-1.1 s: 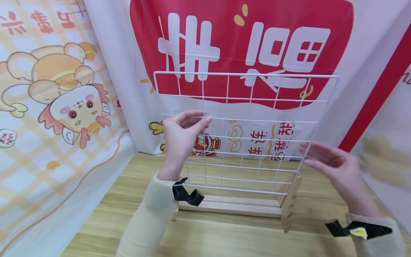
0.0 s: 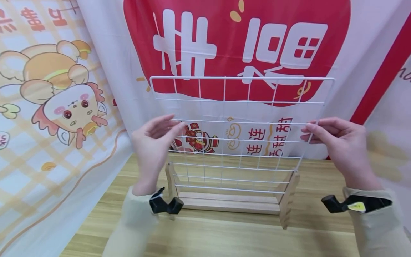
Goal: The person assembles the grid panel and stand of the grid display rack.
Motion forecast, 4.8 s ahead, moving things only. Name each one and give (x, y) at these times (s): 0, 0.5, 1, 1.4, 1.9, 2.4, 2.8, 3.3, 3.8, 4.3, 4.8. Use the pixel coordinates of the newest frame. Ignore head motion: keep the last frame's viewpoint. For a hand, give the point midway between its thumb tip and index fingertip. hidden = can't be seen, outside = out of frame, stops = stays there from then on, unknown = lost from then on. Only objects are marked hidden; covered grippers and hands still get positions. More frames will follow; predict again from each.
white wire grid panel: (235, 141) (234, 142) (237, 143) (236, 145) (235, 150) (235, 154) (234, 156) (234, 158) stops
left hand: (175, 119) (157, 118) (160, 116) (160, 119) (162, 125) (162, 130) (162, 133) (163, 134) stops
right hand: (308, 123) (305, 124) (308, 126) (306, 130) (305, 135) (304, 139) (302, 141) (301, 143) (299, 145) stops

